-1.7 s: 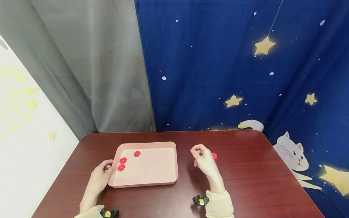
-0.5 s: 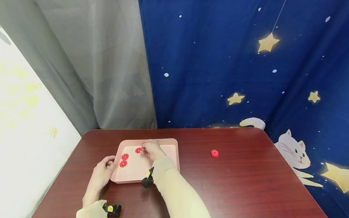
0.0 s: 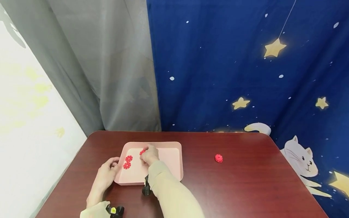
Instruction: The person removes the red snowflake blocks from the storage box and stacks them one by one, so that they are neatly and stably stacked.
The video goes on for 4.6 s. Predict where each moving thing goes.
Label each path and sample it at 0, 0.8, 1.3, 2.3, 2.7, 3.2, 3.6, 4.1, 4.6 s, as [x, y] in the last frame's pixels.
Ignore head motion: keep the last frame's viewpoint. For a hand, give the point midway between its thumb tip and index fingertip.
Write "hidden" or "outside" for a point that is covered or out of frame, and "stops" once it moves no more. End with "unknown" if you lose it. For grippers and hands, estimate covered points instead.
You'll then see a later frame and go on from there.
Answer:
red snowflake block: [143, 153] [142, 154] [141, 145] [187, 143] [208, 151] [221, 154] [221, 156] stops
right hand: [139, 156] [139, 154] [139, 145] [186, 144] [206, 152] [219, 155] [220, 157] stops

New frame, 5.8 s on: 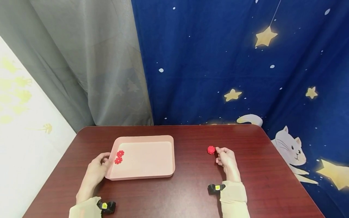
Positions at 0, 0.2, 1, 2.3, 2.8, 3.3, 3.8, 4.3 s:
red snowflake block: [120, 154] [120, 154] [120, 154] [120, 154] [122, 153] [124, 152] [126, 152] [137, 137]
right hand: [214, 150] [212, 150] [179, 144] [118, 153] unknown

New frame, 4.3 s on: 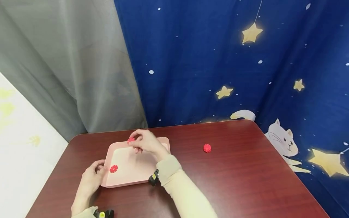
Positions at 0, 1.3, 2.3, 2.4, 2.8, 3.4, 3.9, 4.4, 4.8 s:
red snowflake block: [131, 140] [205, 138] [208, 147] stops
right hand: [125, 143] [202, 136] [207, 145] [207, 145] [206, 146] [207, 145] [207, 144] [208, 144] [201, 140]

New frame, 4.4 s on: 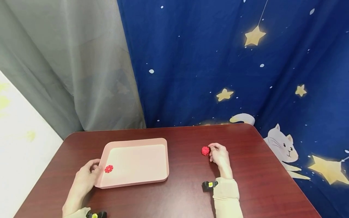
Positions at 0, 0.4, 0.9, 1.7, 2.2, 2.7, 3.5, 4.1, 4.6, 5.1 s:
red snowflake block: [109, 169] [109, 169] [109, 169] [109, 169] [109, 169] [109, 168] [110, 168] [108, 170] [110, 161] [130, 145]
right hand: [207, 146] [200, 143] [165, 142] [121, 148] [106, 164] [105, 170] [107, 170] [105, 171] [109, 161] [127, 144]

